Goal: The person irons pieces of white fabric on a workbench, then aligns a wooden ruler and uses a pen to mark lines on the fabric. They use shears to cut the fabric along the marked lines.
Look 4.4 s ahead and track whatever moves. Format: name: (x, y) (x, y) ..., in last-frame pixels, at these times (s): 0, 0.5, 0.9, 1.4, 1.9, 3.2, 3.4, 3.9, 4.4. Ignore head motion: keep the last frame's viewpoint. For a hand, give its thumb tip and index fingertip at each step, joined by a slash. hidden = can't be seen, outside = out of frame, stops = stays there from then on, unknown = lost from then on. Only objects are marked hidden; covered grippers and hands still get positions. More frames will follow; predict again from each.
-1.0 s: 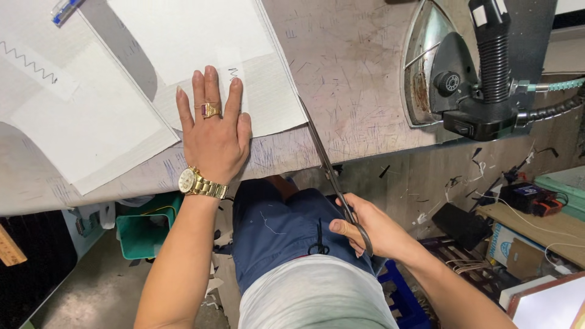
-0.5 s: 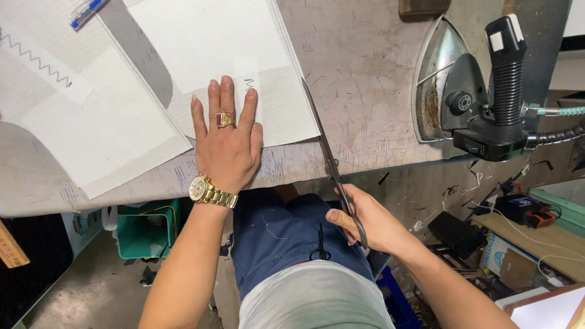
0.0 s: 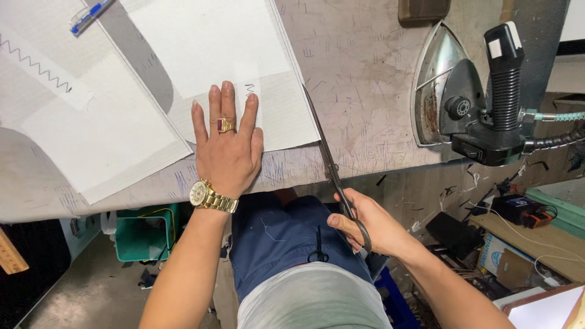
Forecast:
large black tailor's shears: (334, 171) (325, 145) (325, 146) (320, 123) (317, 115) (304, 72) (298, 55) (298, 52) (358, 22)
left hand: (258, 127)/(256, 93) (257, 128)/(256, 95) (257, 129)/(256, 94) (258, 130)/(257, 94) (258, 129)/(257, 95) (259, 129)/(258, 95) (259, 129)/(258, 93) (259, 129)/(258, 94) (279, 107)/(279, 74)
right hand: (328, 218)/(332, 206) (318, 191)/(324, 182) (317, 192)/(324, 184) (310, 170)/(316, 164) (305, 161)/(312, 163) (292, 121)/(301, 127) (283, 105)/(294, 115) (284, 102)/(295, 116) (335, 78)/(354, 88)

